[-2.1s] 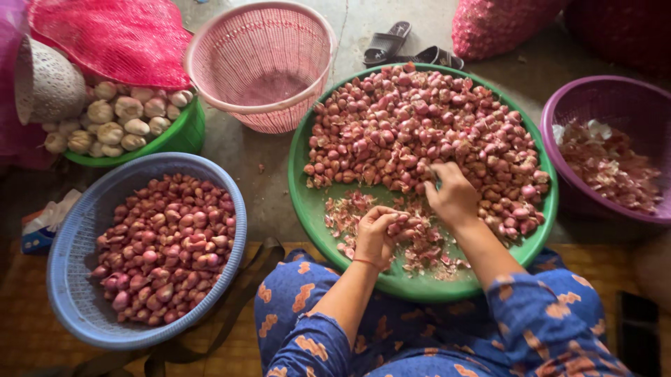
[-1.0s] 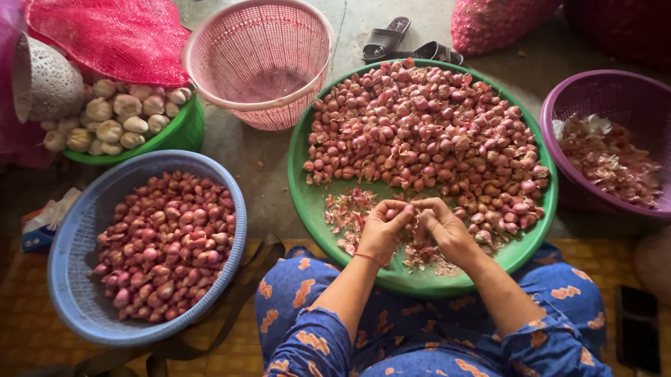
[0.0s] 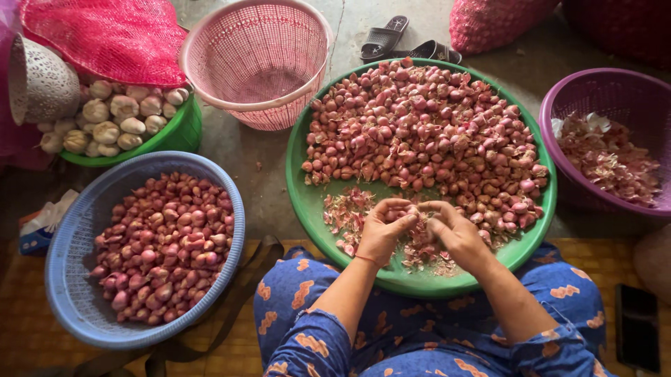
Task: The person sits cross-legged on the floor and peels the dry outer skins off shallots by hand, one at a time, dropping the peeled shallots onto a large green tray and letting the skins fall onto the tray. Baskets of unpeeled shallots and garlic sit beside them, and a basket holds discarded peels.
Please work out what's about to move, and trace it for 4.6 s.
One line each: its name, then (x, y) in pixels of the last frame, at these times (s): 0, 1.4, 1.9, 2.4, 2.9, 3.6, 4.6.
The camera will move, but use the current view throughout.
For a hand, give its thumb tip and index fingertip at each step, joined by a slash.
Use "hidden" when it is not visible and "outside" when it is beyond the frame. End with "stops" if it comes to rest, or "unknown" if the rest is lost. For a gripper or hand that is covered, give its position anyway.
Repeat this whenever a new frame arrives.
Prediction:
small pink shallot: hidden hidden hidden hidden hidden (414, 199) (414, 214)
right hand: (432, 220)/(423, 209) (425, 223)/(418, 209) (424, 221)/(417, 212) (429, 219)/(421, 211) (431, 221)/(425, 210) (417, 196)/(419, 192) (424, 216)/(422, 214)

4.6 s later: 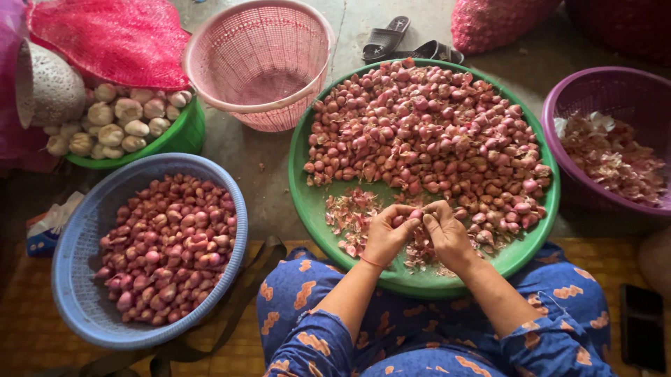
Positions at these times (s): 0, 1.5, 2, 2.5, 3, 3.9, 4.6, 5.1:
small dark-handled knife: hidden hidden (423, 190) (441, 203) (433, 210) (426, 232) hidden hidden
small purple-pink shallot: hidden hidden hidden hidden (406, 217) (416, 224) (417, 227) (404, 220)
left hand: (419, 220)/(419, 212) (400, 214)/(399, 193) (369, 215)/(370, 203) (356, 214)/(358, 212) (406, 223)/(407, 213) (420, 234)/(415, 227) (418, 231)/(412, 226) (405, 224)/(402, 217)
right hand: (427, 216)/(425, 214) (429, 220)/(421, 199) (412, 187)/(418, 178) (423, 210)/(423, 209) (420, 211)/(413, 213) (428, 225)/(422, 228) (428, 228)/(422, 223) (431, 204)/(437, 195)

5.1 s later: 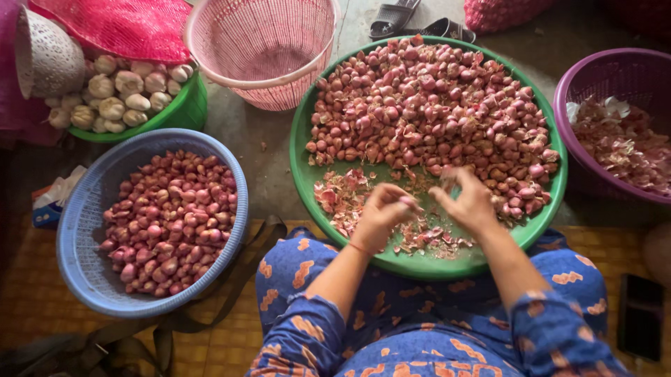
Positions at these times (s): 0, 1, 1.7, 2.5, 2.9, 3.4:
small dark-handled knife: hidden hidden hidden hidden (427, 166) (437, 184)
left hand: (407, 208)/(405, 200) (407, 200)/(403, 193) (416, 213)/(411, 204) (402, 200)/(402, 210) (399, 194)/(399, 198) (414, 202)/(407, 192)
right hand: (434, 188)/(441, 179) (424, 204)/(416, 191) (417, 204)/(415, 199) (434, 202)/(436, 188) (427, 171)/(425, 160) (417, 194)/(413, 193)

